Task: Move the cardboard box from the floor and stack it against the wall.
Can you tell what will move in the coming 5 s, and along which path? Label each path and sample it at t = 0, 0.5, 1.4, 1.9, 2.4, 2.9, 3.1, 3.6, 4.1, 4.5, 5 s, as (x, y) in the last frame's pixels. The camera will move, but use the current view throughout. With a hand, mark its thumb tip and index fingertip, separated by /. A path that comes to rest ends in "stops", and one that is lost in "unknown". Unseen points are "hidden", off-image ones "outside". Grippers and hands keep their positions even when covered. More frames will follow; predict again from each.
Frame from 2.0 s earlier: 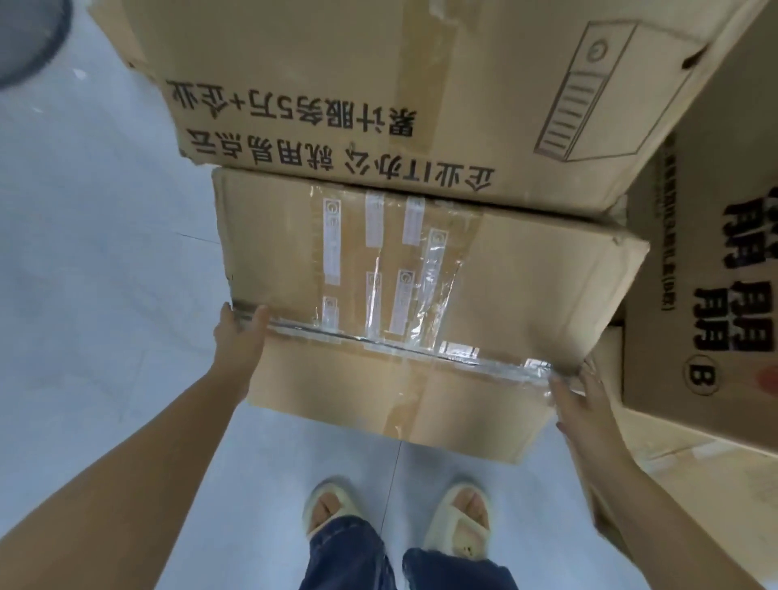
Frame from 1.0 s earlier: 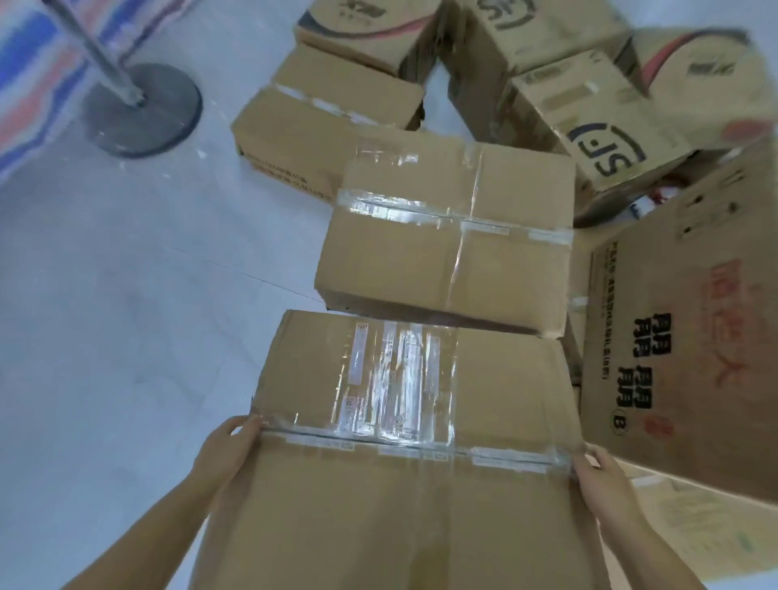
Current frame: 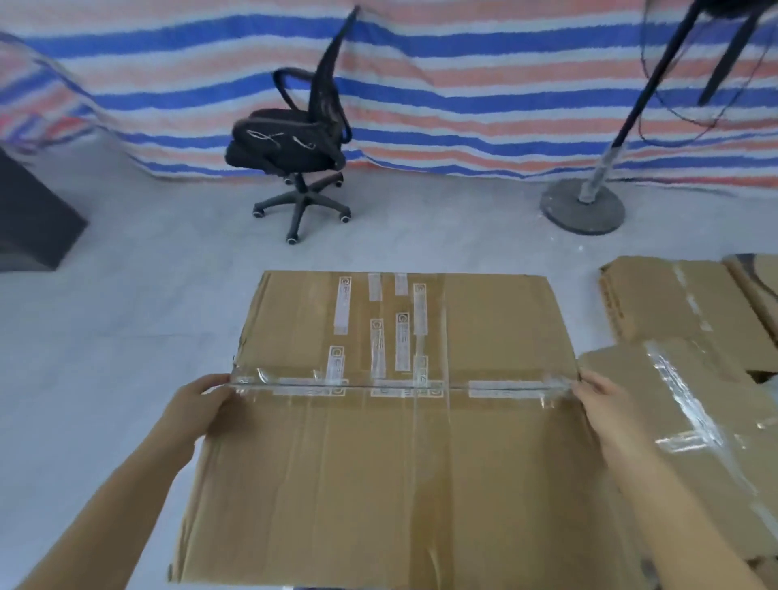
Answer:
flat cardboard box with white label strips: (407, 414) (45, 575) outside outside outside outside outside outside outside outside outside
left hand: (232, 394)/(241, 385) outside outside outside outside outside outside outside outside outside outside
right hand: (574, 389)/(566, 375) (223, 416)/(211, 410) outside outside outside outside outside outside outside outside outside

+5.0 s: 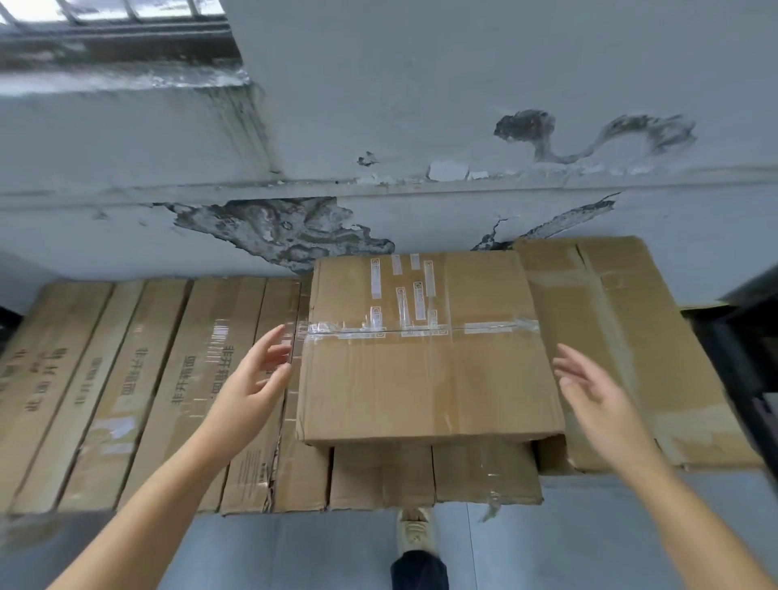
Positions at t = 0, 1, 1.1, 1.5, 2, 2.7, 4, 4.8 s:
left hand: (289, 362)/(289, 322) outside unknown

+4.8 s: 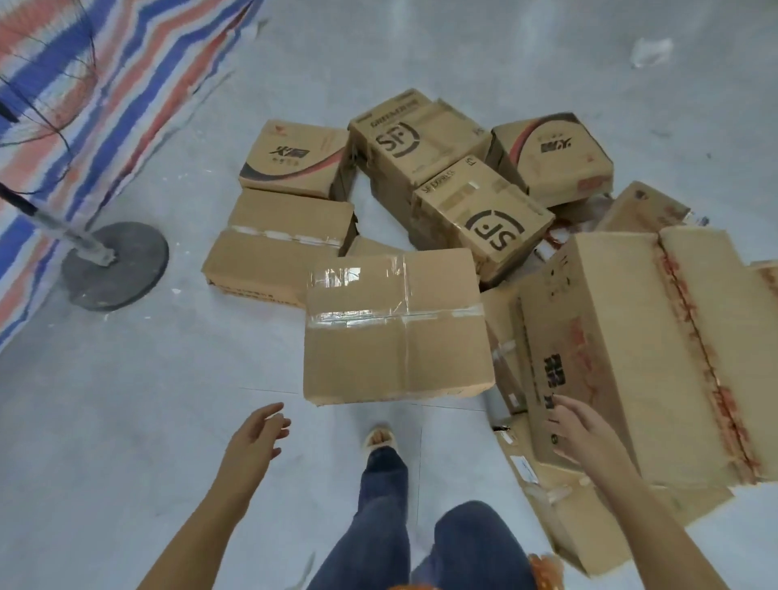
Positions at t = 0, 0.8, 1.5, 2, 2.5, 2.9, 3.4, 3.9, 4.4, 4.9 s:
taped cardboard box with computer drawing: (396, 325) (396, 326) (376, 317) (328, 400) outside hidden hidden hidden hidden hidden
left hand: (276, 414)/(284, 403) (312, 369)/(302, 379) (246, 321)/(245, 335) outside outside unknown
right hand: (554, 407)/(546, 395) (483, 360)/(484, 367) (478, 265)/(489, 281) (381, 257)/(396, 270) outside outside unknown

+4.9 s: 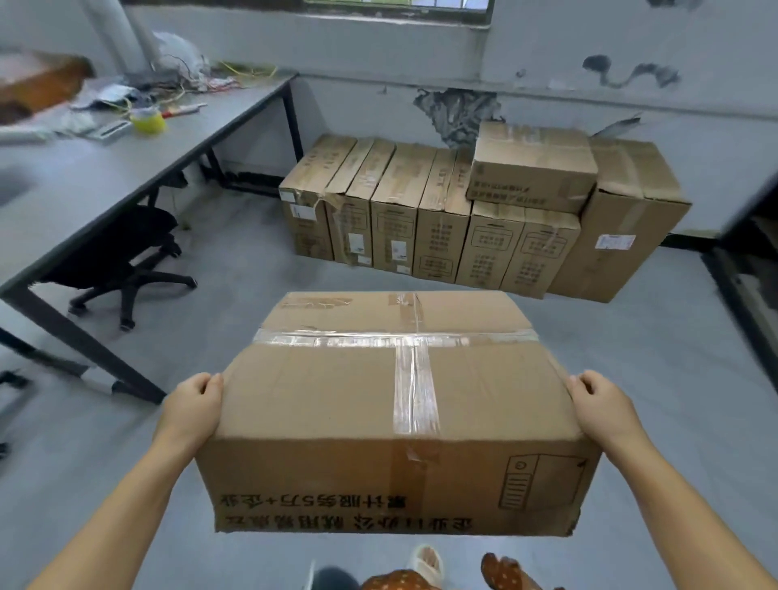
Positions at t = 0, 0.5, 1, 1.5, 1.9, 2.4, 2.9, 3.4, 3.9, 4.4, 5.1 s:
taped cardboard box with computer drawing: (399, 405) (368, 238) (378, 156) (394, 114) (407, 103) (421, 128) (425, 129) (416, 107) (416, 107) (416, 107) hidden
left hand: (211, 377)/(207, 408) (249, 217)/(247, 234) (292, 134)/(289, 148) (322, 106)/(320, 115) (349, 98)/(348, 108) (366, 134)/(367, 137) (371, 138)/(366, 143) (386, 85)/(391, 82) (400, 68)/(408, 71) (431, 121)/(433, 118) (402, 313)/(387, 319)
right hand: (574, 377)/(583, 402) (483, 225)/(485, 235) (467, 155)/(467, 162) (467, 115)/(469, 122) (468, 113)/(465, 117) (473, 152)/(474, 156) (471, 147)/(477, 152) (448, 102)/(449, 99) (438, 120)/(443, 112) (377, 187)/(391, 179) (174, 374)/(176, 384)

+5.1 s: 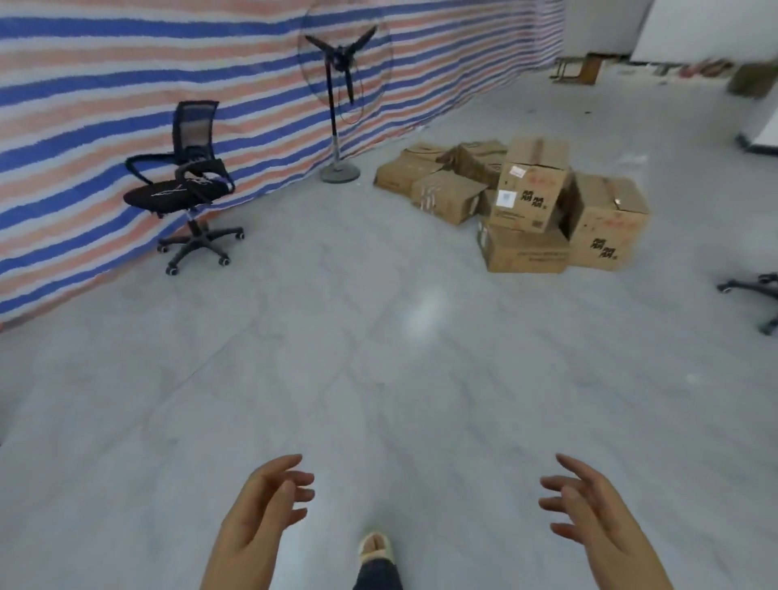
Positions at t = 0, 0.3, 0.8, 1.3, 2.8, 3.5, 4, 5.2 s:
tall cardboard box with red-printed tape: (530, 184) (530, 184) (530, 184) (530, 184) (530, 184) (536, 178) (537, 191) (515, 174)
left hand: (281, 486)/(305, 467) (353, 304)/(368, 294) (444, 230)/(455, 224) (502, 182)/(510, 178) (520, 137)/(517, 139) (515, 149)/(512, 151) (517, 122)/(512, 131) (526, 118)/(522, 129)
right hand: (561, 490)/(547, 462) (538, 333)/(530, 312) (581, 261)/(575, 248) (608, 197)/(604, 189) (579, 145)/(578, 147) (572, 156)/(576, 162) (585, 131)/(583, 138) (564, 113)/(565, 121)

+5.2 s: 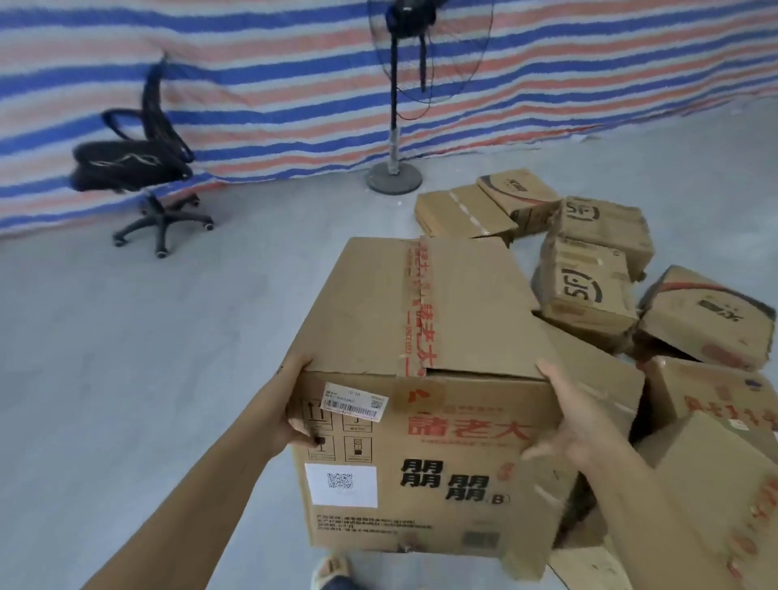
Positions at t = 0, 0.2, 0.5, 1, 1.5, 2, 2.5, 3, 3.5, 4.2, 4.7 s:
tall cardboard box with red-printed tape: (419, 389) (327, 418) outside outside hidden hidden hidden hidden hidden hidden hidden
left hand: (315, 354)/(320, 368) (154, 458)/(170, 469) outside unknown
right hand: (533, 365)/(537, 381) (404, 371)/(414, 381) (89, 525)/(141, 507) outside unknown

